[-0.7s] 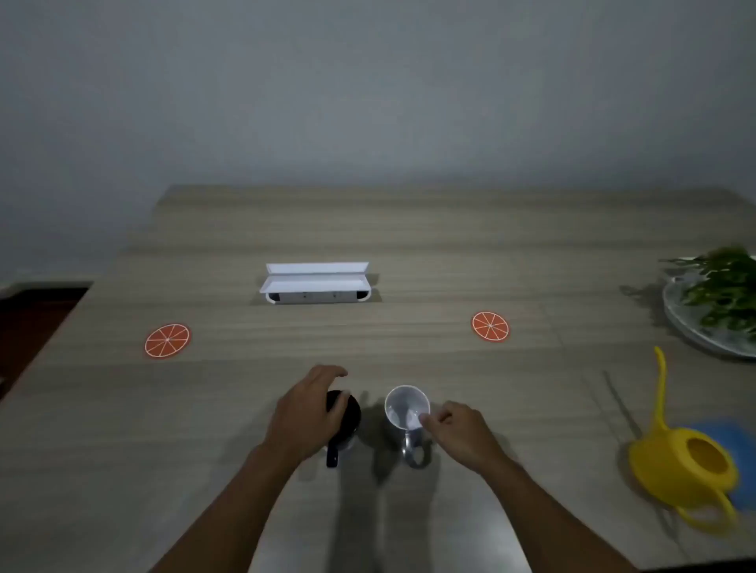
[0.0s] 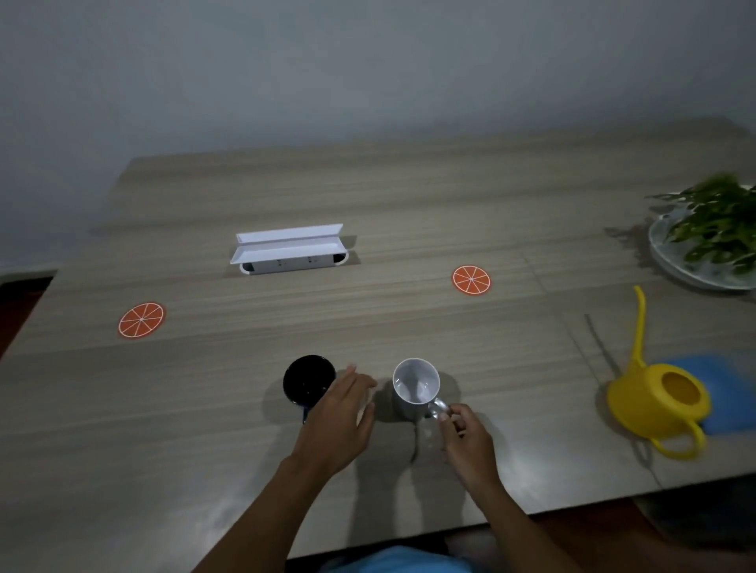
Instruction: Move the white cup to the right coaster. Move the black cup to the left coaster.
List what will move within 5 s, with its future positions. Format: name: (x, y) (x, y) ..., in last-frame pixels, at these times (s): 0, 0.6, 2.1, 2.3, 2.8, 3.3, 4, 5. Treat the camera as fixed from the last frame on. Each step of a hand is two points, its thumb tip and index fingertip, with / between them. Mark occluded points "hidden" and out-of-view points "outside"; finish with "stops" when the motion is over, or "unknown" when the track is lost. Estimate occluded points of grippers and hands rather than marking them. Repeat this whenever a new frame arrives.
white cup: (416, 389) (460, 402) (474, 330) (481, 294) (488, 258) (482, 259) stops
left hand: (369, 404)/(374, 384) (404, 443)/(385, 401) (417, 364)/(393, 334) (416, 365)/(392, 336) (415, 366)/(391, 339) (415, 368)/(391, 340) (415, 364)/(393, 338) (323, 427)/(311, 418)
right hand: (442, 418)/(441, 422) (475, 436)/(482, 450) (475, 355)/(465, 373) (478, 313)/(467, 332) (488, 271)/(477, 285) (485, 272)/(473, 286) (484, 309)/(484, 301) (356, 427)/(376, 387)

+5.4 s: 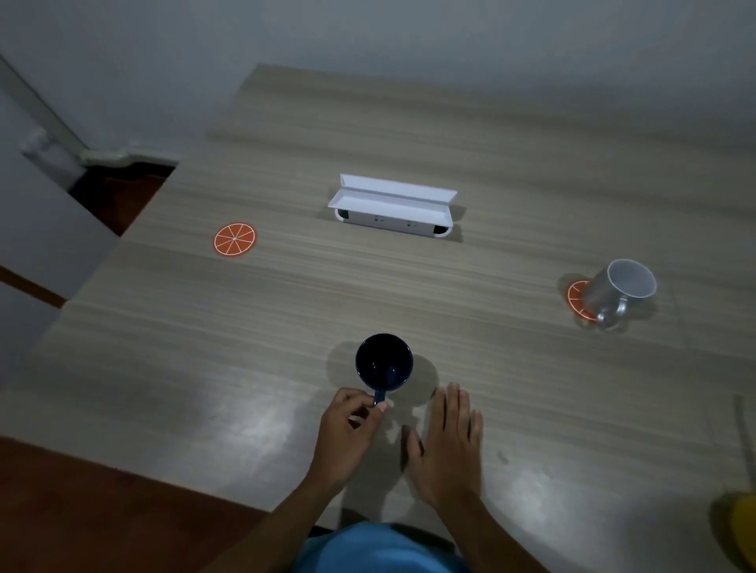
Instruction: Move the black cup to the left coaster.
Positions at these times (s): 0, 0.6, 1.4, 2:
black cup: (384, 364) (307, 313) (216, 217) (221, 214)
left hand: (384, 406)/(386, 413) (290, 338)/(294, 333) (209, 238)/(207, 230) (215, 234)/(215, 230)
right hand: (410, 427)/(444, 391) (343, 378)/(374, 342) (306, 351)/(335, 321) (307, 351)/(335, 321)

